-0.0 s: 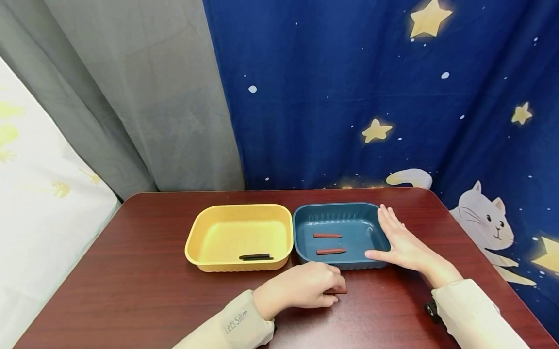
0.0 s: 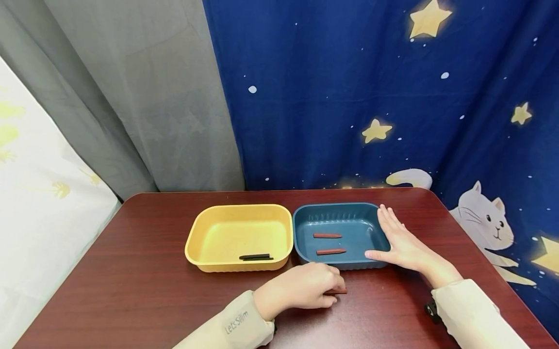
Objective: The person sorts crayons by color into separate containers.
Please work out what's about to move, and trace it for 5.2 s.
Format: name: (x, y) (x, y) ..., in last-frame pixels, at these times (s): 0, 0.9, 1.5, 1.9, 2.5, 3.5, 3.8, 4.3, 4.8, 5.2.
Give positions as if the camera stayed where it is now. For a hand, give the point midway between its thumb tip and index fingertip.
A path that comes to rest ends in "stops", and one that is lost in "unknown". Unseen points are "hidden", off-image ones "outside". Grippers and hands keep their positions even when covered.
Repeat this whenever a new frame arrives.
red crayon: (333, 292) (331, 295) (332, 300) (333, 295) (334, 265) (332, 245) (332, 246) (332, 248) (326, 241) (326, 241)
left hand: (335, 299) (328, 297) (326, 305) (327, 300) (328, 268) (324, 247) (324, 248) (323, 252) (326, 247) (326, 262)

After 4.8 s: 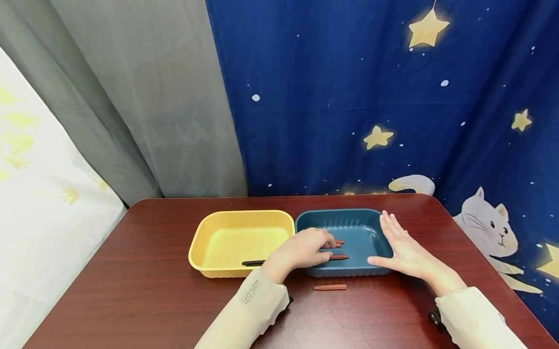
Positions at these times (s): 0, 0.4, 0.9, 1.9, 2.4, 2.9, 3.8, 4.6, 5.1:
red crayon: (330, 287) (330, 287) (330, 287) (333, 298) (334, 301) (337, 305) (342, 283) (340, 245) (337, 245)
left hand: (329, 253) (328, 268) (328, 296) (328, 303) (320, 308) (323, 309) (328, 291) (330, 252) (329, 252)

